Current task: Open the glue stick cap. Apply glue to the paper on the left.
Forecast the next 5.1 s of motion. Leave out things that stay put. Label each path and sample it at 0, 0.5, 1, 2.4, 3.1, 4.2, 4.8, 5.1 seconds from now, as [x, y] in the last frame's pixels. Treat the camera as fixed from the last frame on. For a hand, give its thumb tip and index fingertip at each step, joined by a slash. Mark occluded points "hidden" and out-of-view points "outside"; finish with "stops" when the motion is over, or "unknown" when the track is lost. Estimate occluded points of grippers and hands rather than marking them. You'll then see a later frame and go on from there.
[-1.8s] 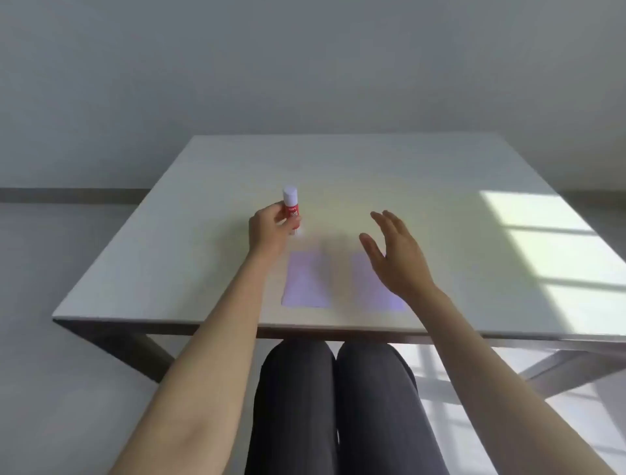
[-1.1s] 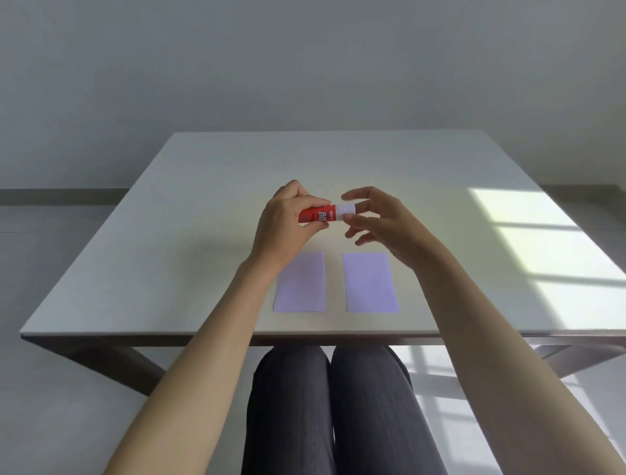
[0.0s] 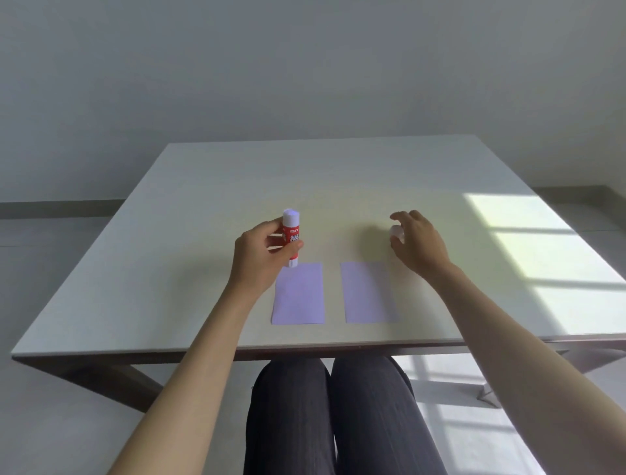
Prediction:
red glue stick: [291, 236] [304, 207] [319, 214] [315, 225] [317, 260] [325, 281] [334, 288] [315, 289]
left hand: [299, 239]/[295, 223] [310, 199]/[306, 196] [325, 212]/[325, 196] [320, 227]/[324, 211] [290, 310]/[269, 243] unknown
right hand: [399, 233]/[395, 215] [327, 223]/[324, 221] [337, 210]/[347, 249] [340, 217]/[309, 230] [309, 257]/[305, 257] [315, 282]/[312, 277] [327, 289]/[320, 292] [306, 291]/[300, 292]

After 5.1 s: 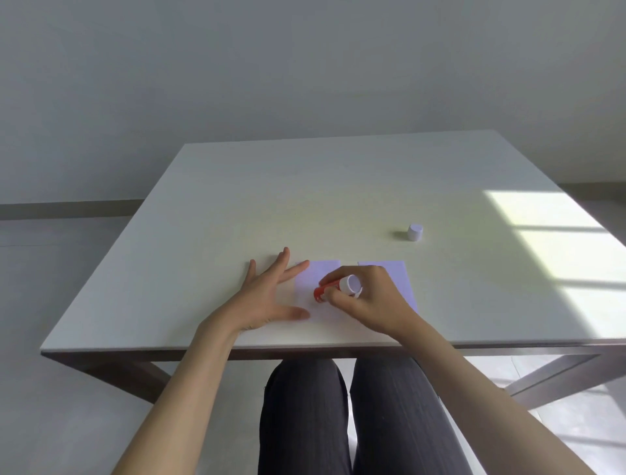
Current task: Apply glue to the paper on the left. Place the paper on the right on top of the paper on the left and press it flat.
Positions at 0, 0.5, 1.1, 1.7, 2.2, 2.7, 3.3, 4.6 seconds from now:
red glue stick: [335, 289] [334, 287] [362, 249] [293, 213] [293, 221] stops
lavender paper slip with markings: [315, 288] [315, 288] [315, 288] [315, 288] [320, 292] [338, 267] [364, 247] [388, 281]
right hand: [325, 290]/[319, 291] [326, 287]/[318, 291] [370, 249]/[361, 254] [302, 316]/[303, 298] [308, 371]/[321, 347] [362, 280]/[361, 287] [391, 276]/[393, 280] [412, 292]/[419, 302]

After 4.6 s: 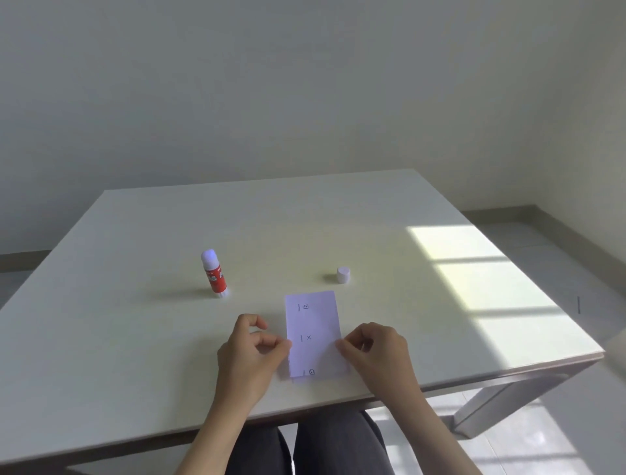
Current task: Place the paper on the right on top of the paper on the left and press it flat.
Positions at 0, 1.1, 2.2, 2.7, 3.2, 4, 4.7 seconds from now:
lavender paper slip with markings: [314, 334] [317, 340] [314, 350] [276, 353] stops
left hand: [288, 342]/[269, 331] [292, 344]/[272, 332] [298, 351]/[304, 318] [269, 364]/[265, 315] [271, 375]/[265, 317] stops
right hand: [340, 342]/[345, 354] [344, 347]/[348, 355] [347, 345]/[338, 341] [310, 345]/[305, 338] [270, 355]/[276, 312] [249, 425]/[261, 350] [280, 355]/[291, 307]

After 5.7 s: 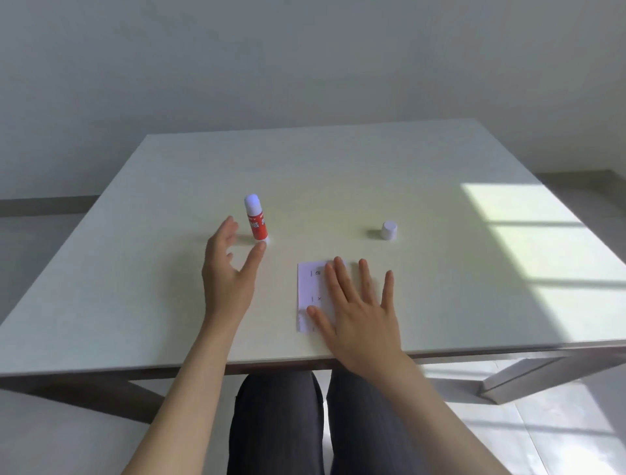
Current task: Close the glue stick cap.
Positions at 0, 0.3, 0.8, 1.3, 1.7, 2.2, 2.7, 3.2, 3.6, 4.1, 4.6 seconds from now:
red glue stick: [257, 221] [256, 219] [290, 216] [299, 223] [295, 227] [289, 229] [276, 234] [284, 241] [287, 254] [296, 242] [268, 225]
white glue stick cap: [389, 230] [389, 230] [389, 230] [389, 230] [389, 230] [389, 230] [366, 226] [333, 219] [308, 237] [308, 228] [265, 205]
left hand: [260, 242]/[232, 217] [268, 229]/[247, 209] [292, 216]/[303, 200] [300, 221]/[304, 210] [299, 223]/[304, 218] [298, 224]/[295, 220] [296, 232]/[270, 226] [301, 244]/[286, 232] [306, 257]/[284, 251] [316, 244]/[293, 239] [277, 223]/[262, 225]
right hand: [313, 304]/[333, 258] [335, 286]/[355, 243] [342, 242]/[310, 256] [313, 261]/[325, 249] [313, 254]/[306, 263] [313, 247]/[299, 266] [347, 230]/[374, 187] [332, 219]/[331, 210] [295, 230]/[313, 236] [301, 211]/[352, 247] [350, 266]/[343, 271]

